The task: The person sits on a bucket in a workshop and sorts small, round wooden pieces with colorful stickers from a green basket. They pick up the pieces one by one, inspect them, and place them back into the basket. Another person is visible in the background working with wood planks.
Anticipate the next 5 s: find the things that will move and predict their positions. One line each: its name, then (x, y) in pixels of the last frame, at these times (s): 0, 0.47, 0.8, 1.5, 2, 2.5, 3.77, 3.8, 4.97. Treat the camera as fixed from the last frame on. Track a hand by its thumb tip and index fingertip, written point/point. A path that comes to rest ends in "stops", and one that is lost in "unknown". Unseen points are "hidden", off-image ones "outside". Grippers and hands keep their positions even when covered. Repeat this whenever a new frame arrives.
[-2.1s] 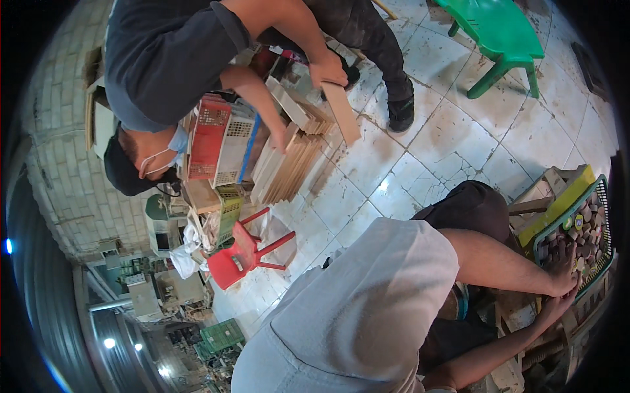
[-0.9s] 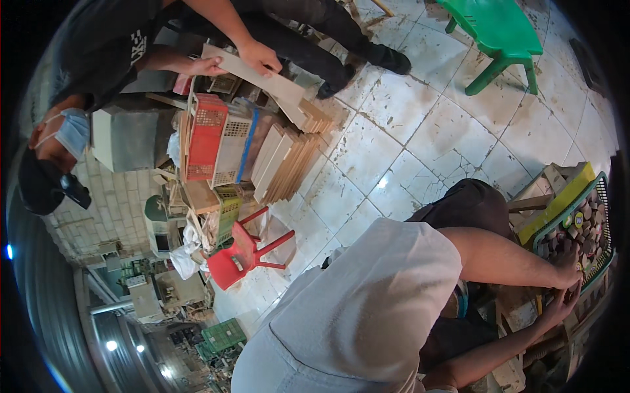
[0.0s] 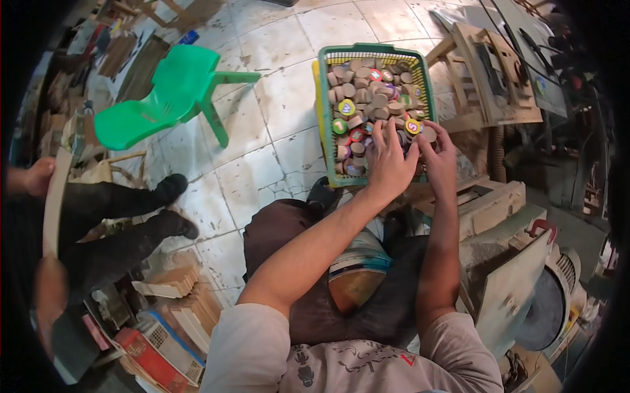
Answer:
left hand: (415, 146)/(389, 119) (419, 172)/(405, 130) (424, 179)/(412, 134) (392, 147)/(398, 128) (366, 128)/(371, 112) (351, 119)/(352, 98) (343, 95)/(344, 86) (342, 95)/(344, 85) (357, 116)/(360, 118)
right hand: (420, 135)/(423, 124) (420, 142)/(426, 129) (421, 143)/(426, 129) (424, 131)/(424, 125) (437, 126)/(433, 120) (435, 129)/(432, 123) (373, 118)/(376, 86) (377, 117)/(380, 87) (355, 105)/(361, 90)

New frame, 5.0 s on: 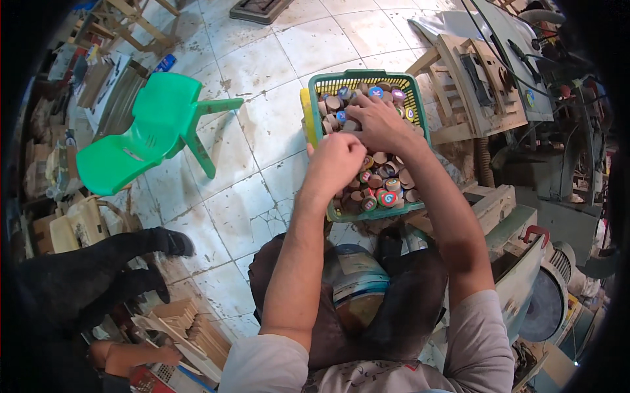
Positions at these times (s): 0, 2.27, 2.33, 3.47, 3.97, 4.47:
left hand: (353, 148)/(355, 148) (80, 321)/(49, 186) (92, 234)/(117, 113) (273, 94)/(284, 90) (276, 93)/(288, 89) (269, 95)/(278, 91)
right hand: (348, 133)/(352, 117) (361, 142)/(357, 126) (361, 147)/(354, 133) (365, 107)/(376, 94) (364, 118)/(360, 102) (360, 155)/(350, 143)

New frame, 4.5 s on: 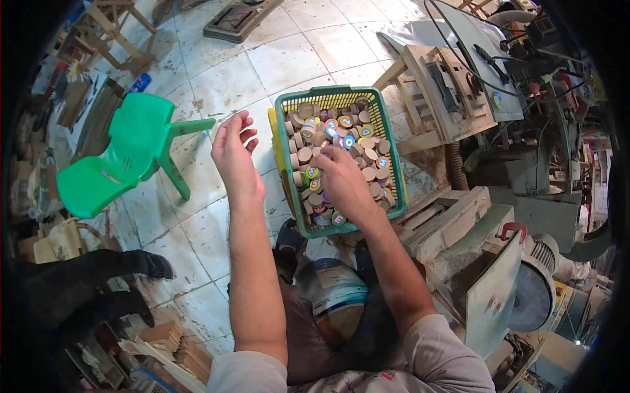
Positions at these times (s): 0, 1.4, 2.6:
left hand: (235, 117)/(245, 112) (231, 118)/(243, 114) (297, 130)/(288, 121)
right hand: (327, 171)/(317, 160) (345, 146)/(360, 131) (350, 154)/(339, 138)

